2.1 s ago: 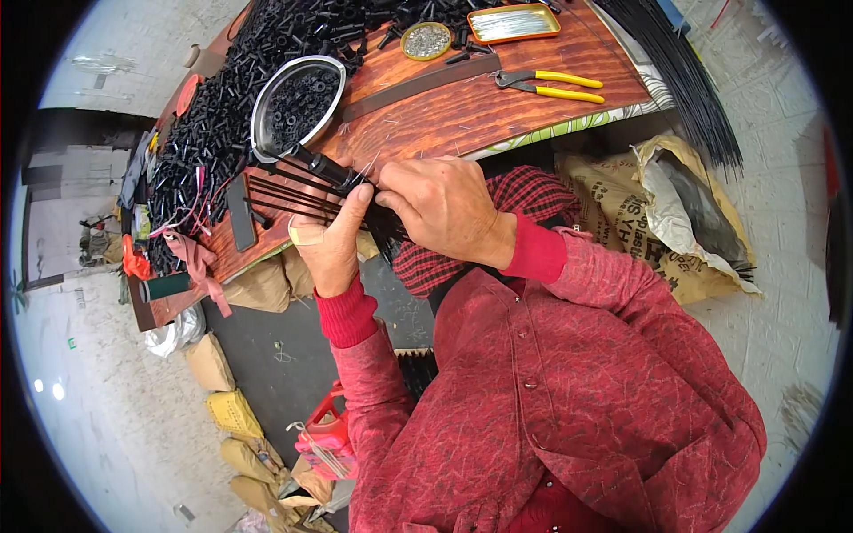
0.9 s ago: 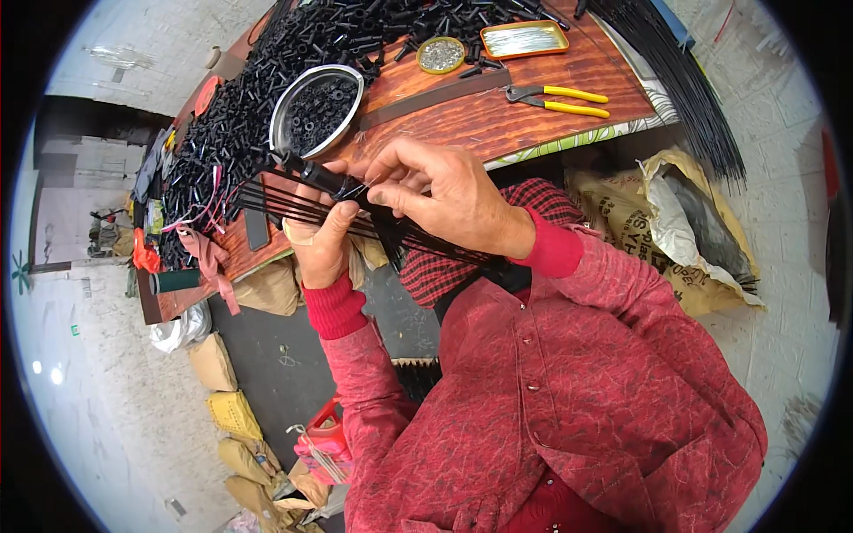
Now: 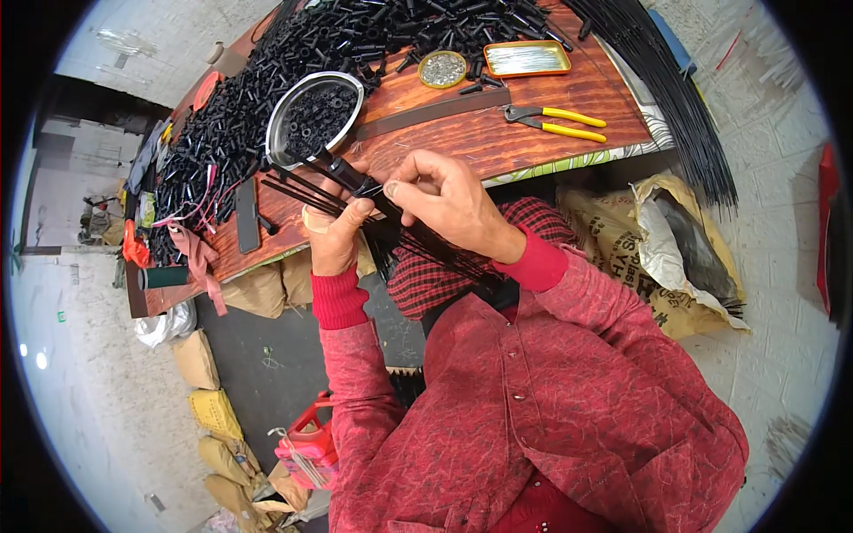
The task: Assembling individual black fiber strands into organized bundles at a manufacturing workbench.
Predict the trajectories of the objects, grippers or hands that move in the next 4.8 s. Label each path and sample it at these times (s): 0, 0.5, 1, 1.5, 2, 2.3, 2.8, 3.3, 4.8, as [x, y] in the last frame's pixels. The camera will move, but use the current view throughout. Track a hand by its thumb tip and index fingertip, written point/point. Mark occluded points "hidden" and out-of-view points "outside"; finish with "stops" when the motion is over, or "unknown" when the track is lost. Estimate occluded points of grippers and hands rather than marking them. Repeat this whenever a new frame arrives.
black umbrella rib and shaft bundle: [384, 205] [385, 200] [387, 201] [382, 201] [374, 192] [378, 188] [381, 186] [382, 196] [384, 202]
left hand: [369, 200]/[359, 165] [367, 195]/[357, 161] [372, 198]/[357, 162] [369, 191]/[350, 160] [360, 183]/[347, 154] [359, 175]/[349, 153] [363, 177]/[357, 157] [371, 185]/[354, 157] [382, 187]/[363, 156]
right hand: [395, 187]/[401, 195] [402, 185]/[408, 174] [396, 170]/[401, 164] [393, 203]/[397, 197] [388, 189]/[397, 185] [390, 187]/[399, 189] [392, 185]/[401, 191] [388, 189]/[404, 189] [391, 195]/[400, 183]

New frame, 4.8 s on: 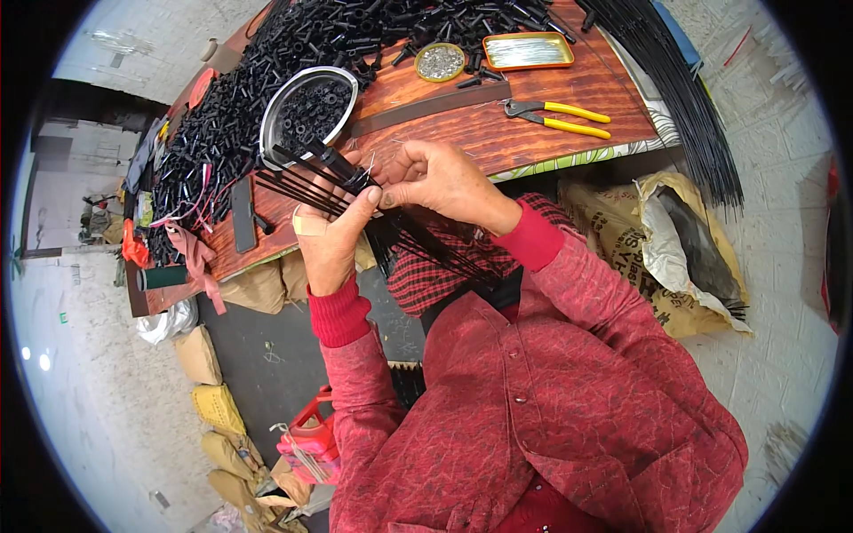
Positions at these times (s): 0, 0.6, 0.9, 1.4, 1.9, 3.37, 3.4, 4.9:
black umbrella rib and shaft bundle: [378, 203] [380, 200] [376, 194] [376, 198] [358, 199] [390, 216] [391, 219] [404, 210]
left hand: [375, 188]/[355, 156] [377, 181]/[357, 150] [361, 178]/[343, 149] [368, 189]/[344, 152] [339, 189]/[329, 174] [376, 204]/[367, 178] [376, 205]/[367, 178] [391, 199]/[380, 169]
right hand: [385, 195]/[395, 182] [390, 195]/[403, 187] [403, 217]/[414, 201] [391, 217]/[386, 211] [374, 207]/[368, 209] [400, 211]/[402, 207] [400, 214]/[404, 209] [405, 205]/[419, 200]

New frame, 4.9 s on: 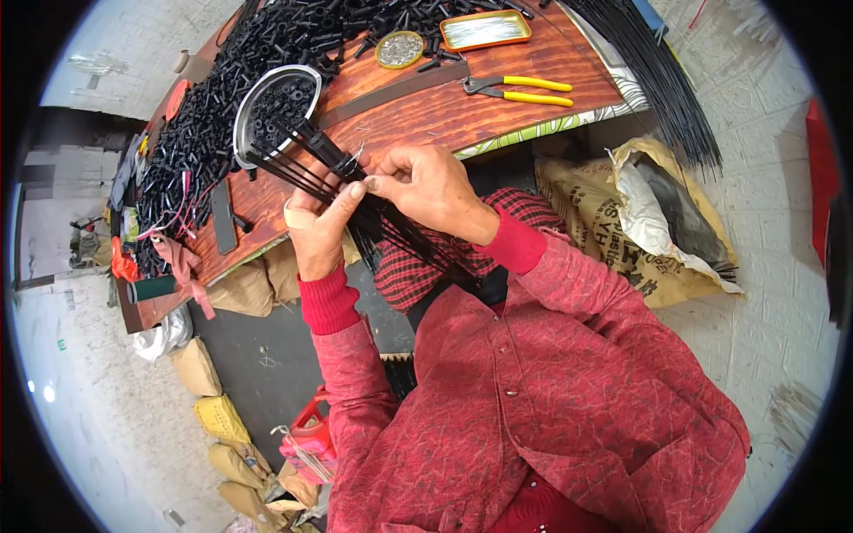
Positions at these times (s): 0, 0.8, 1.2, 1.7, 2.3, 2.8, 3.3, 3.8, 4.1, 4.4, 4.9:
black umbrella rib and shaft bundle: [368, 192] [367, 192] [373, 197] [374, 200] [364, 198] [347, 192] [340, 194] [344, 195] [352, 188] stops
left hand: [354, 181]/[342, 155] [358, 185]/[347, 156] [365, 182]/[351, 155] [369, 180]/[356, 159] [354, 191]/[336, 156] [333, 189]/[314, 151] [326, 190]/[296, 151] [334, 188]/[319, 162] [336, 185]/[325, 161] stops
right hand: [369, 186]/[383, 181] [375, 197]/[377, 189] [375, 191]/[389, 183] [376, 191]/[393, 186] [369, 172]/[383, 177] [364, 189]/[374, 191] [355, 206]/[371, 194] [355, 196]/[371, 190] [364, 184]/[371, 179] [368, 185]/[370, 174] [363, 188]/[368, 183]

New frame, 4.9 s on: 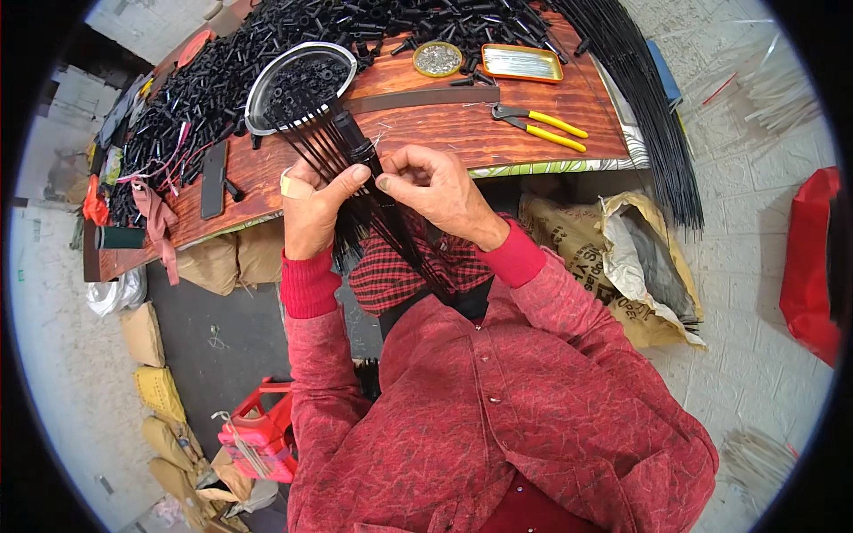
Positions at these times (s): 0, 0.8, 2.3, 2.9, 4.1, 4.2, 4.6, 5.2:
left hand: [364, 169]/[357, 148] [364, 175]/[361, 145] [362, 175]/[359, 154] [370, 169]/[367, 147] [367, 165]/[366, 147] [367, 181]/[364, 145] [341, 220]/[349, 158] [359, 175]/[355, 147]

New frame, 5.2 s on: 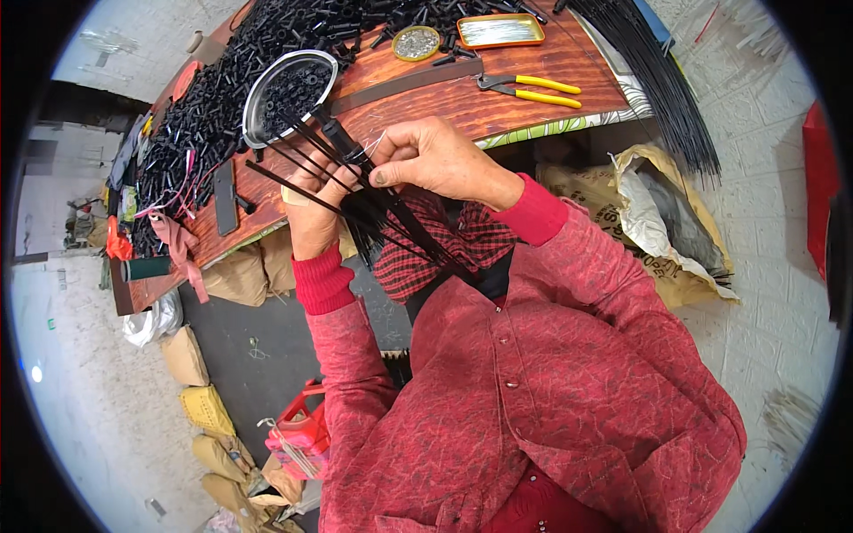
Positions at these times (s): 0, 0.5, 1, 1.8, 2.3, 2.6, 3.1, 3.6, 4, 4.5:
black umbrella rib and shaft bundle: [372, 184] [362, 181] [367, 182] [362, 182] [364, 176] [364, 179] [363, 200] [365, 197] [351, 203] [358, 205]
left hand: [351, 169]/[343, 143] [335, 156]/[329, 131] [345, 157]/[341, 137] [343, 161]/[333, 135] [348, 160]/[340, 137] [351, 168]/[342, 142] [344, 186]/[330, 152] [345, 180]/[333, 146] [328, 191]/[324, 155] [261, 229]/[329, 168]
right hand: [374, 179]/[376, 171] [363, 173]/[374, 166] [370, 173]/[377, 168] [373, 176]/[379, 165] [378, 169]/[384, 163] [377, 171]/[382, 168] [372, 187]/[382, 180] [368, 192]/[380, 189] [360, 203]/[375, 196] [362, 201]/[377, 200]

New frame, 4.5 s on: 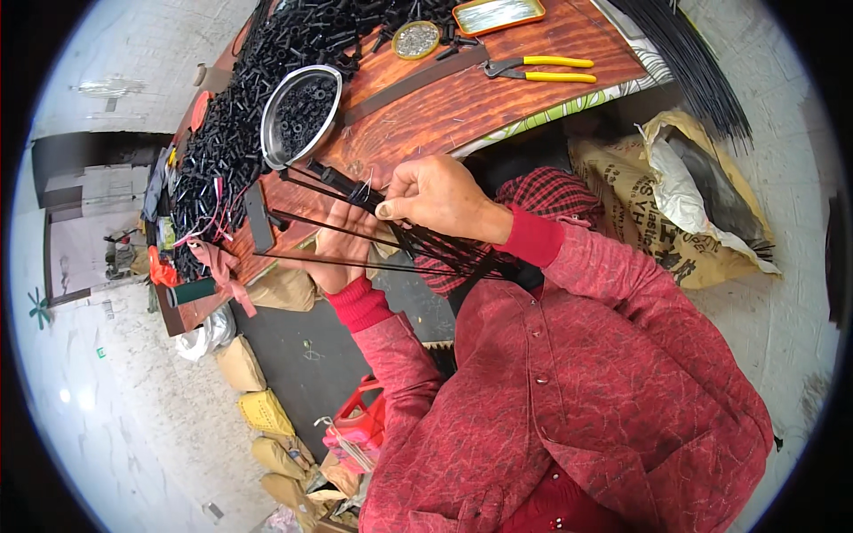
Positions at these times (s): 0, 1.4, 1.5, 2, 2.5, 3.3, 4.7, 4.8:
black umbrella rib and shaft bundle: [382, 213] [349, 242] [350, 241] [351, 246] [364, 238] [363, 236] [348, 228] [343, 229]
left hand: [290, 251]/[350, 180] [328, 249]/[315, 210] [327, 251]/[316, 209] [334, 254]/[324, 213] [343, 243]/[326, 202] [345, 241]/[323, 200] [330, 227]/[311, 193] [324, 234]/[306, 198]
right hand: [385, 209]/[400, 206] [366, 227]/[383, 226] [359, 230]/[378, 235] [359, 239]/[372, 235] [364, 225]/[372, 211] [364, 228]/[369, 217] [369, 227]/[368, 209] [371, 225]/[371, 211]

